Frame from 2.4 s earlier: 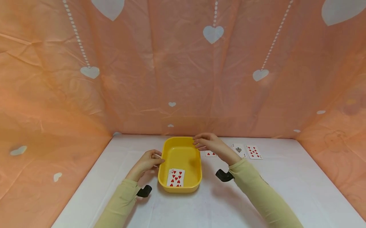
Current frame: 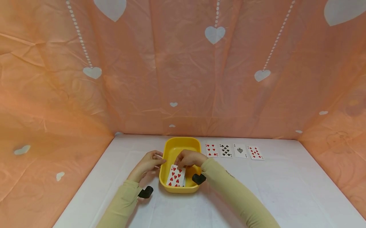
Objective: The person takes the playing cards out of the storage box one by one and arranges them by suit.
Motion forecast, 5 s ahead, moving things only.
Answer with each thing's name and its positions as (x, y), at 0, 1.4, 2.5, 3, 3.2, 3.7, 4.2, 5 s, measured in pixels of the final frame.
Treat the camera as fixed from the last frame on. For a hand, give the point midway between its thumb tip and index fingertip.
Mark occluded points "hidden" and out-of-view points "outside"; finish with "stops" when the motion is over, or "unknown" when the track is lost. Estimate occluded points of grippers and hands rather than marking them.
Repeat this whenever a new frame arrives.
eight of hearts card: (176, 176) (187, 152) (218, 157) (221, 167) (220, 169) (217, 168) stops
right hand: (174, 167) (191, 146) (225, 161) (228, 172) (226, 174) (223, 173) stops

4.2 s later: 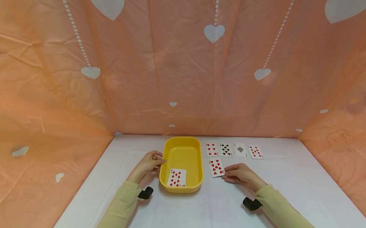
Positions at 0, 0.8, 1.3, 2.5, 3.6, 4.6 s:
ten of diamonds card: (176, 178) (176, 178) (176, 178) (176, 178) (176, 178) (178, 164)
right hand: (222, 173) (223, 173) (223, 162) (172, 152) (172, 166) (178, 156)

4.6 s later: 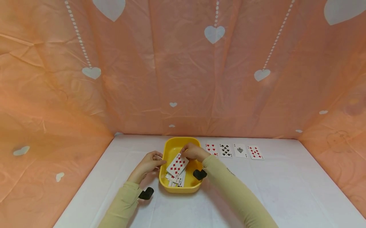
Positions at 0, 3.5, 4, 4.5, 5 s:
ten of diamonds card: (178, 165) (265, 169) stops
right hand: (178, 156) (274, 174) (277, 173) (265, 159) (217, 137)

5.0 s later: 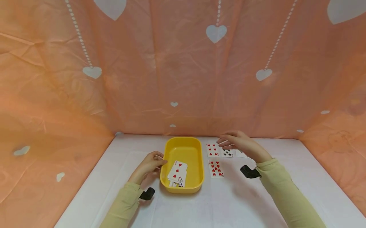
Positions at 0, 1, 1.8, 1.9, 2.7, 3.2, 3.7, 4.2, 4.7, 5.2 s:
three of hearts card: (177, 171) (177, 171) (177, 171) (177, 171) (177, 169) (180, 159) (199, 153) (216, 164) (227, 175) (229, 187)
right hand: (218, 138) (176, 153) (171, 163) (172, 164) (177, 163) (182, 152) (202, 150) (220, 160) (233, 176) (236, 194)

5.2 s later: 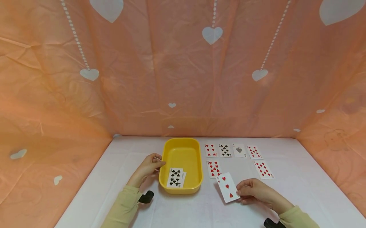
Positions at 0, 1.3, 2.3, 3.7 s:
three of hearts card: (228, 187) (220, 190) stops
right hand: (234, 193) (226, 196) (228, 193) unknown

